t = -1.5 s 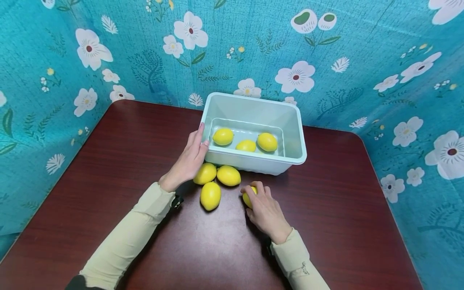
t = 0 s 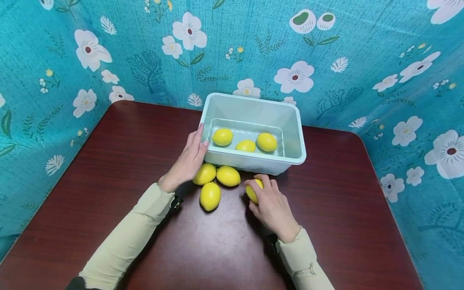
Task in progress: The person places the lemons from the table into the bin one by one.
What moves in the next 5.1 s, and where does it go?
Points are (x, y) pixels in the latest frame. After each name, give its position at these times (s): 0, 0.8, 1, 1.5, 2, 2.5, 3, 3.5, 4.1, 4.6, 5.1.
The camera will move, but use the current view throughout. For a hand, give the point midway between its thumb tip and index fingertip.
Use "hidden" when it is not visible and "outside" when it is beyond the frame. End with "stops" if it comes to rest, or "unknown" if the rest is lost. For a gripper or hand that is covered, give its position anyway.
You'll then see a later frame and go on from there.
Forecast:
yellow lemon: (255, 191) (257, 187) (258, 186) (259, 185) (264, 181) (271, 174) (275, 171) (280, 168) (291, 156) (293, 150) (292, 142)
right hand: (252, 194) (254, 186) (255, 186) (259, 184) (263, 181) (267, 175) (272, 172) (278, 167) (291, 154) (294, 147) (293, 140)

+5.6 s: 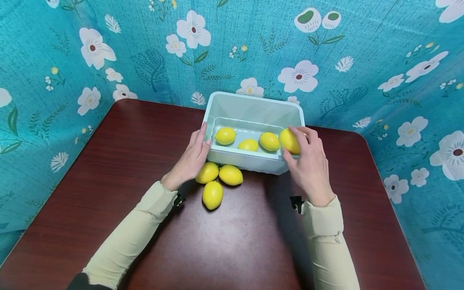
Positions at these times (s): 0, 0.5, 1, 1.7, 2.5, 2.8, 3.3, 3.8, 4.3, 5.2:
yellow lemon: (291, 141) (287, 141) (269, 153) stops
right hand: (291, 139) (288, 140) (290, 139) (300, 132) (296, 134) (297, 135) stops

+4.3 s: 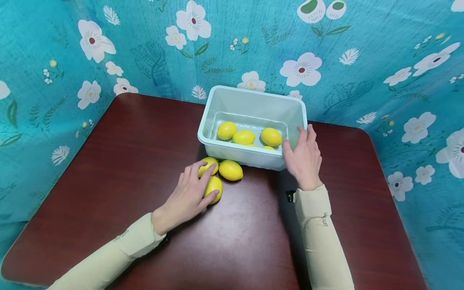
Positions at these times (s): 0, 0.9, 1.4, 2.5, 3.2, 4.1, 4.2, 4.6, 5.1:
yellow lemon: (213, 189) (215, 189) (222, 193) (227, 199) (227, 198) (227, 199) (227, 199) stops
left hand: (219, 178) (226, 197) (233, 203) (231, 203) (231, 202) (231, 202) (232, 202) (233, 202) (235, 197)

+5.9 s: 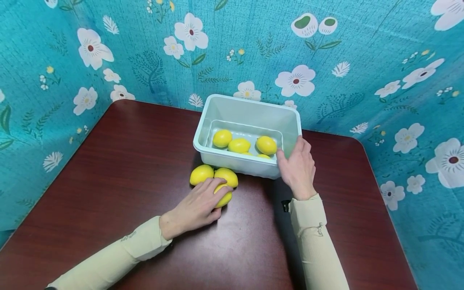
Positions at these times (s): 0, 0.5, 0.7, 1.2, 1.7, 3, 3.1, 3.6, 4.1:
yellow lemon: (221, 196) (221, 192) (222, 190) (221, 182) (220, 169) (219, 142) (219, 141) (222, 138) (223, 137)
left hand: (228, 198) (229, 194) (230, 193) (230, 184) (229, 172) (229, 146) (229, 145) (229, 142) (228, 140)

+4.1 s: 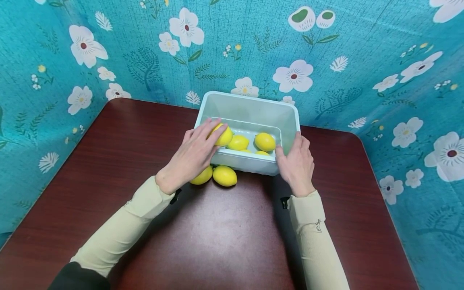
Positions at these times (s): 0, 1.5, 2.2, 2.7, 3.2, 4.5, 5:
yellow lemon: (220, 135) (216, 148) stops
left hand: (226, 138) (213, 143) (206, 155) (209, 169) (211, 177) (209, 184) (208, 187)

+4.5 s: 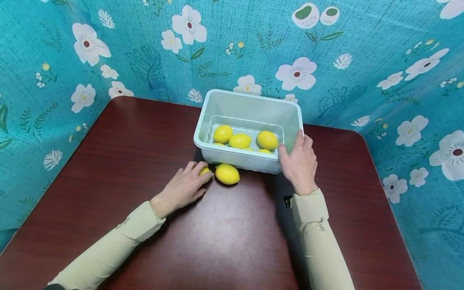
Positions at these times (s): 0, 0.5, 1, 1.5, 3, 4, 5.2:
yellow lemon: (202, 174) (202, 178) (203, 181) (203, 181) (204, 179) (206, 177) (212, 177)
left hand: (212, 183) (211, 186) (210, 185) (209, 184) (209, 181) (214, 178) (221, 179)

